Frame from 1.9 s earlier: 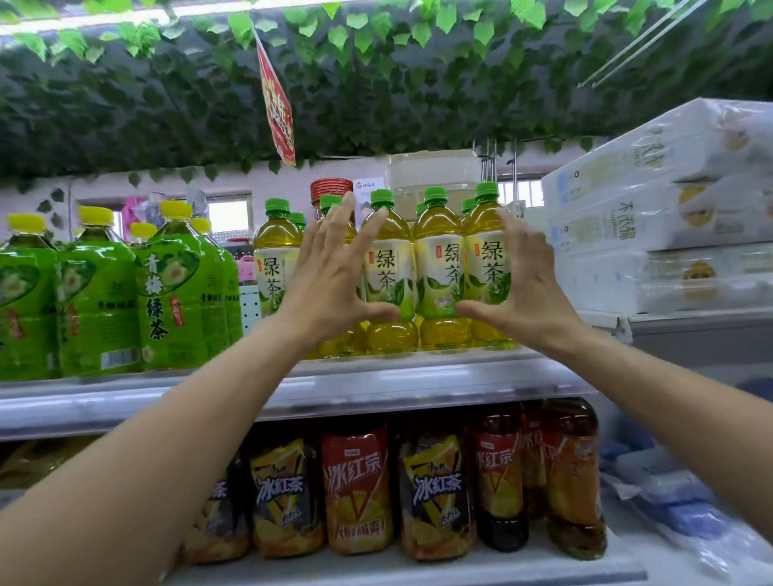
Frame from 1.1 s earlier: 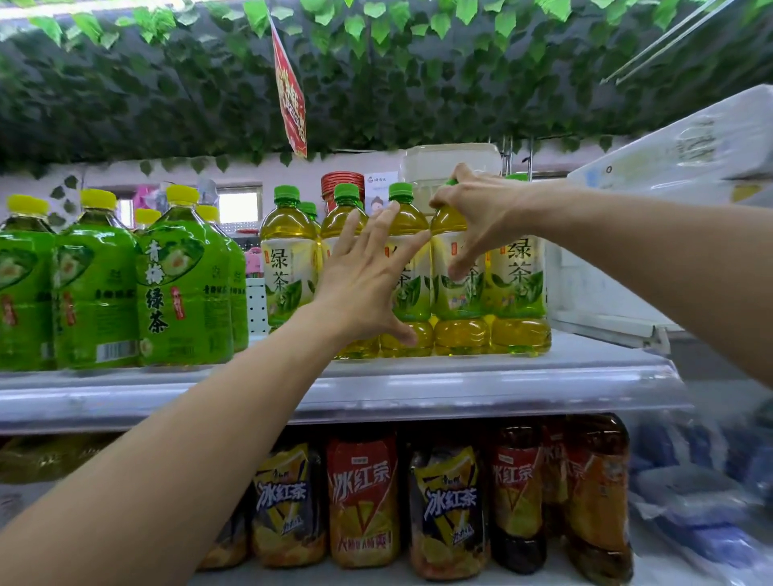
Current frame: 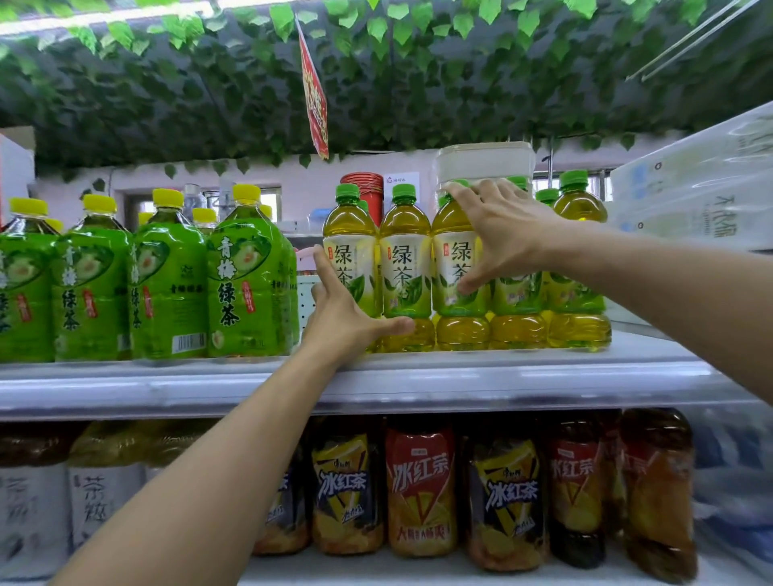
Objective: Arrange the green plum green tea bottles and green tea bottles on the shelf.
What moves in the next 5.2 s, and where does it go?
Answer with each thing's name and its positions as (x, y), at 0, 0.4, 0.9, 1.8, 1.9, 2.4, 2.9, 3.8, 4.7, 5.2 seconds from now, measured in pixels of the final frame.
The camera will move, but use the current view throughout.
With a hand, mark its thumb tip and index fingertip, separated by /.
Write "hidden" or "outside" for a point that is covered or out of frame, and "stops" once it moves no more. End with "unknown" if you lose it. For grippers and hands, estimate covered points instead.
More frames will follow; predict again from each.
slim yellow green tea bottle: (577, 263) (577, 263) (577, 263) (577, 263) (577, 263) (577, 263) (577, 263) (574, 259) (582, 255) (473, 269)
left hand: (417, 321)/(316, 241) (378, 310)/(345, 276) (376, 302)/(350, 276) (381, 311)/(347, 278) (379, 307)/(347, 277) (374, 299)/(346, 276) (391, 304)/(345, 274) (417, 325)/(330, 270) (408, 320)/(318, 267) (184, 355)/(167, 300)
right hand: (453, 296)/(449, 185) (408, 313)/(382, 235) (444, 263)/(476, 182) (565, 264)/(605, 226) (561, 197)/(575, 169) (495, 190)/(501, 192) (503, 181)/(535, 149) (545, 325)/(599, 284) (529, 320)/(603, 294) (268, 343)/(295, 289)

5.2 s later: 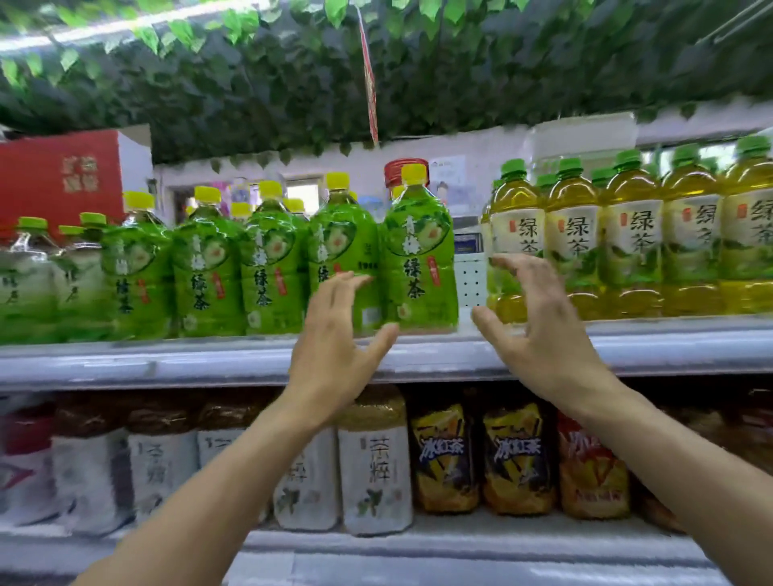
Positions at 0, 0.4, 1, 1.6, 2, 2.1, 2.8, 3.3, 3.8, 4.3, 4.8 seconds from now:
green plum tea bottle with yellow cap: (419, 250) (416, 249) (415, 254) (411, 255) (405, 254) (404, 255) (405, 253) stops
left hand: (394, 323)/(367, 274) (313, 347)/(297, 293) (360, 311)/(330, 227) (352, 236)/(341, 158) (363, 236)/(342, 167) (361, 242)/(340, 167) (343, 282)/(357, 191) (223, 279)/(210, 189) (221, 299)/(219, 209) (148, 284)/(96, 231) (125, 288)/(160, 263)
right hand: (475, 311)/(495, 260) (397, 287)/(446, 242) (402, 299)/(430, 281) (389, 290)/(428, 267) (385, 294)/(419, 266) (383, 295)/(418, 267) (383, 295)/(422, 270) (287, 291)/(304, 202) (261, 319)/(255, 228) (200, 294)/(204, 209) (181, 316)/(173, 219)

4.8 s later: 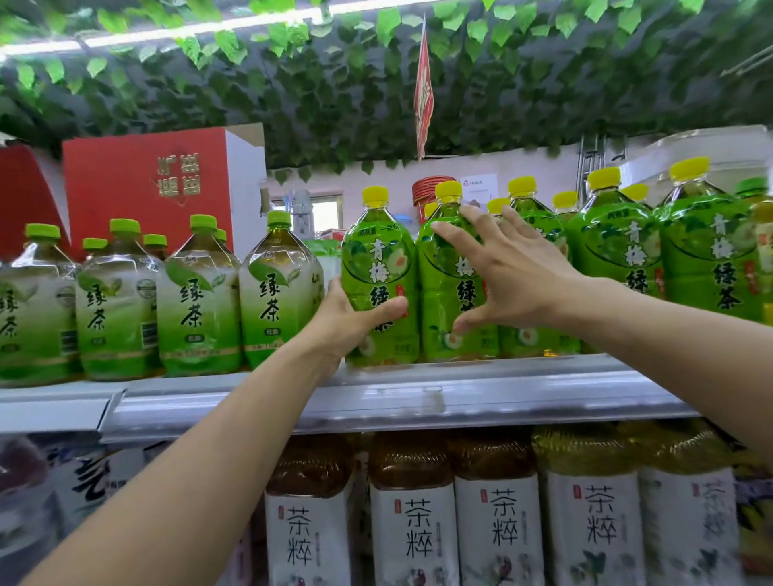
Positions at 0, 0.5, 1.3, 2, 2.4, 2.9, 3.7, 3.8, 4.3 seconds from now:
green plum tea bottle with yellow cap: (709, 251) (709, 251) (709, 251) (709, 251) (704, 256) (680, 259) (670, 259) (666, 259) (664, 258)
green plum tea bottle with yellow cap: (616, 260) (616, 260) (616, 260) (616, 260) (616, 260) (616, 260) (597, 263) (594, 262) (583, 263)
green plum tea bottle with yellow cap: (379, 279) (380, 280) (379, 281) (389, 278) (394, 279) (399, 277) (412, 278) stops
left hand: (421, 298)/(359, 271) (423, 301)/(355, 268) (411, 319)/(347, 275) (464, 334)/(353, 238) (470, 321)/(341, 249) (469, 324)/(344, 253) (638, 336)/(647, 240) (634, 335)/(643, 239) (617, 337)/(633, 240)
right hand: (446, 334)/(433, 215) (443, 335)/(429, 219) (475, 346)/(440, 288) (551, 344)/(548, 237) (677, 286)/outside (669, 323)/(729, 285) (680, 321)/(706, 286) (678, 319)/(707, 281) (680, 318)/(713, 275)

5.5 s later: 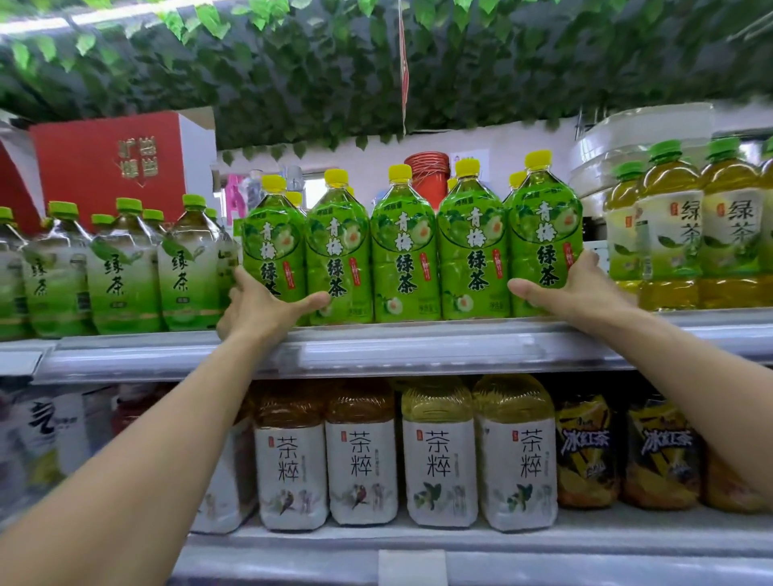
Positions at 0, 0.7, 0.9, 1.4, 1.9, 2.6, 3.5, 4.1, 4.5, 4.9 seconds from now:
large green tea bottle with lime cap: (196, 266) (196, 266) (196, 266) (176, 268) (176, 267) (74, 275) hidden hidden hidden hidden
left hand: (329, 295)/(235, 266) (236, 302)/(209, 276) (128, 338)/(123, 298) (116, 310)/(81, 241) (123, 312)/(86, 246) outside outside outside outside outside
right hand: (509, 278)/(585, 252) (391, 285)/(440, 235) (222, 314)/(246, 260) (156, 301)/(219, 262) (172, 300)/(223, 276) outside/(15, 272) outside outside outside outside

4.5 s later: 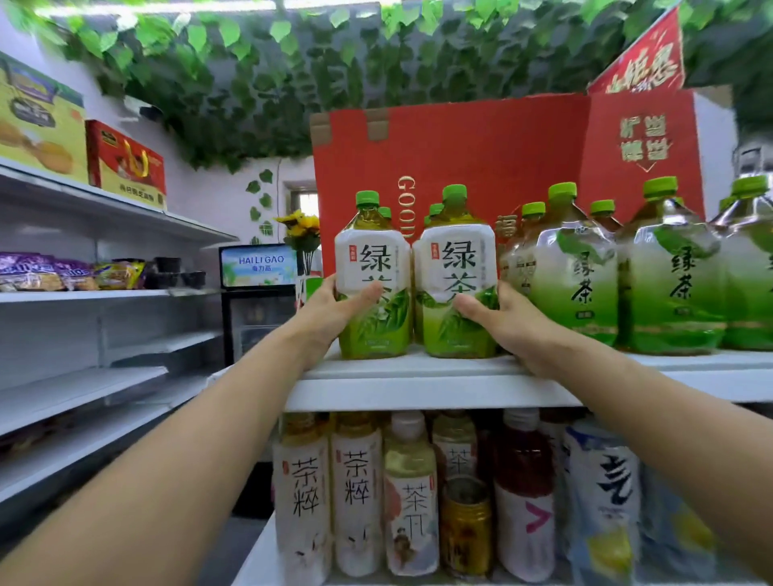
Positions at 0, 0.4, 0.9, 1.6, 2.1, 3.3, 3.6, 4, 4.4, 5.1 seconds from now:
left hand: (393, 283)/(366, 274) (384, 287)/(378, 275) (396, 268)/(397, 276) (381, 255)/(395, 273) (371, 244)/(392, 267) (408, 290)/(374, 275) (406, 289)/(373, 272) (456, 291)/(389, 239) (617, 306)/(516, 257) (639, 305)/(532, 272)
right hand: (450, 295)/(463, 288) (451, 301)/(451, 291) (453, 252)/(439, 272) (470, 242)/(442, 264) (495, 230)/(445, 260) (451, 290)/(454, 261) (442, 284)/(459, 256) (486, 331)/(493, 284) (699, 298)/(732, 243) (667, 317)/(704, 245)

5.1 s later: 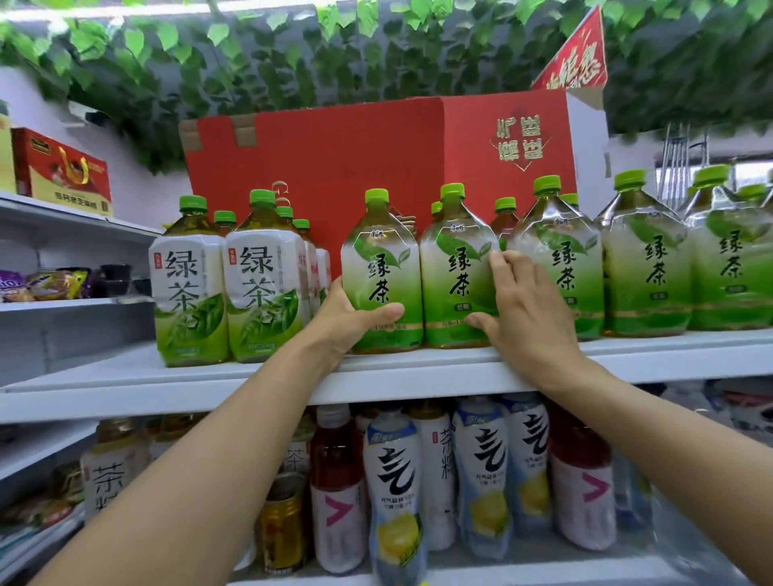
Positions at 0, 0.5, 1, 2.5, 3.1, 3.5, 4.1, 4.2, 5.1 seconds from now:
large green tea bottle with lime cap: (554, 262) (550, 263) (540, 263) (534, 263) (527, 264) stops
large green tea bottle with lime cap: (641, 257) (641, 257) (641, 257) (629, 256) (615, 258) stops
large green tea bottle with lime cap: (725, 253) (725, 253) (725, 253) (725, 253) (725, 253) (714, 252) (691, 253) (694, 254) (718, 251)
left hand: (419, 303)/(364, 273) (420, 306)/(331, 256) (444, 304)/(330, 256) (599, 307)/(553, 228) (613, 301)/(552, 231) (667, 292)/(598, 219) (666, 294)/(602, 221) (668, 294)/(602, 222) (742, 288)/(696, 222)
right hand: (464, 313)/(495, 243) (515, 318)/(534, 248) (554, 318)/(578, 247) (648, 314)/(671, 242) (705, 307)/(699, 241) (753, 305)/(762, 244) (744, 310)/(735, 253) (739, 309)/(737, 249) outside

